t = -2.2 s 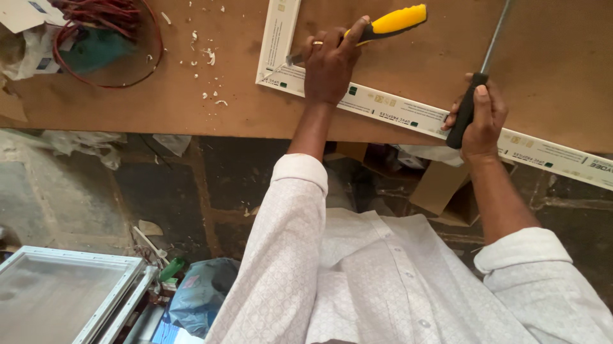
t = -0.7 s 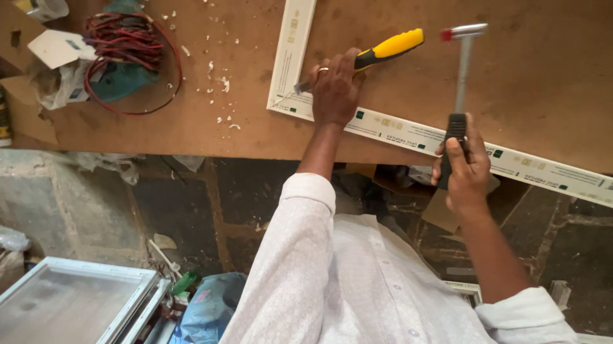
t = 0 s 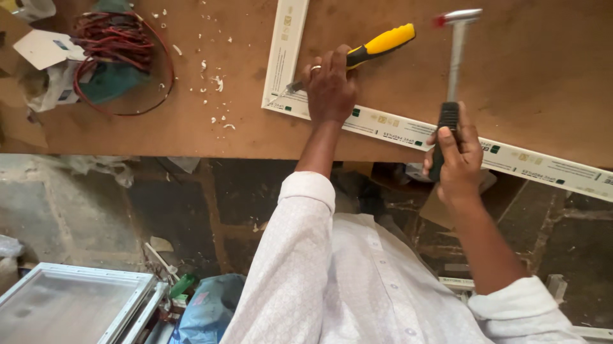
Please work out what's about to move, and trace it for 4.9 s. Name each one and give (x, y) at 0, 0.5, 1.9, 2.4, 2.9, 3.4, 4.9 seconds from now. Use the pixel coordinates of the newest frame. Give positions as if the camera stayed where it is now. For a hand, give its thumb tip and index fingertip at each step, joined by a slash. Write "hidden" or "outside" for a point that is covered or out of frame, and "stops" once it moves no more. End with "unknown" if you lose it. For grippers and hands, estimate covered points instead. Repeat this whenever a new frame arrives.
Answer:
chisel with yellow and black handle: (358, 54) (356, 55) (353, 61) (352, 62) (350, 62) (348, 62) (342, 63)
small hammer with red tip and black grip: (451, 97) (461, 96) (440, 98) (447, 97) (450, 100) (452, 96) (438, 93)
left hand: (350, 69)/(347, 48) (349, 69)/(345, 47) (346, 75)/(343, 51) (345, 77)/(342, 56) (345, 76)/(341, 56) (343, 77)/(339, 56) (339, 78)/(334, 58)
right hand: (444, 130)/(459, 102) (440, 130)/(459, 103) (440, 131)/(455, 101) (442, 129)/(456, 100) (436, 136)/(451, 108) (439, 131)/(450, 104) (431, 128)/(438, 105)

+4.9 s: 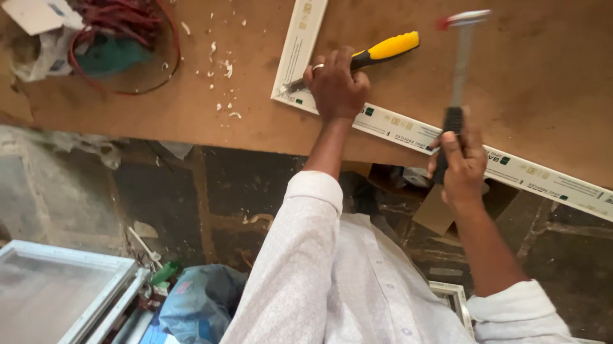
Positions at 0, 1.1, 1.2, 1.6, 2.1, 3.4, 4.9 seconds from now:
chisel with yellow and black handle: (360, 59) (358, 62) (358, 63) (357, 65) (356, 65) (352, 68) (236, 74)
small hammer with red tip and black grip: (456, 100) (442, 107) (460, 105) (450, 110) (462, 109) (422, 116) (518, 133)
left hand: (355, 75)/(353, 53) (351, 69)/(348, 53) (350, 70)/(348, 54) (345, 73)/(347, 58) (344, 73)/(345, 58) (356, 77)/(344, 64) (256, 68)/(244, 66)
right hand: (445, 135)/(454, 112) (439, 140)/(456, 113) (439, 141)/(457, 113) (435, 145)/(451, 117) (444, 145)/(459, 118) (428, 146)/(443, 118) (474, 159)/(492, 154)

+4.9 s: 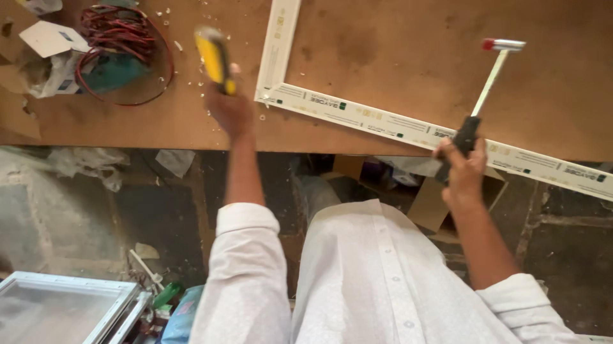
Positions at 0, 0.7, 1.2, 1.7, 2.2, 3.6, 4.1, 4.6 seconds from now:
chisel with yellow and black handle: (223, 81) (251, 88) (247, 84) (239, 90) (307, 76) (330, 63) stops
small hammer with red tip and black grip: (475, 114) (504, 116) (501, 114) (489, 121) (442, 150) (427, 112) (426, 100) (405, 104)
left hand: (240, 74)/(230, 74) (266, 103)/(257, 97) (264, 99)/(258, 89) (264, 94)/(256, 89) (316, 85)/(309, 58) (334, 73)/(323, 49) stops
right hand: (441, 141)/(457, 135) (465, 118)/(491, 114) (461, 120)/(483, 114) (456, 125)/(469, 124) (409, 165)/(427, 157) (412, 141)/(418, 129) (407, 130)/(413, 117) (406, 128)/(407, 115)

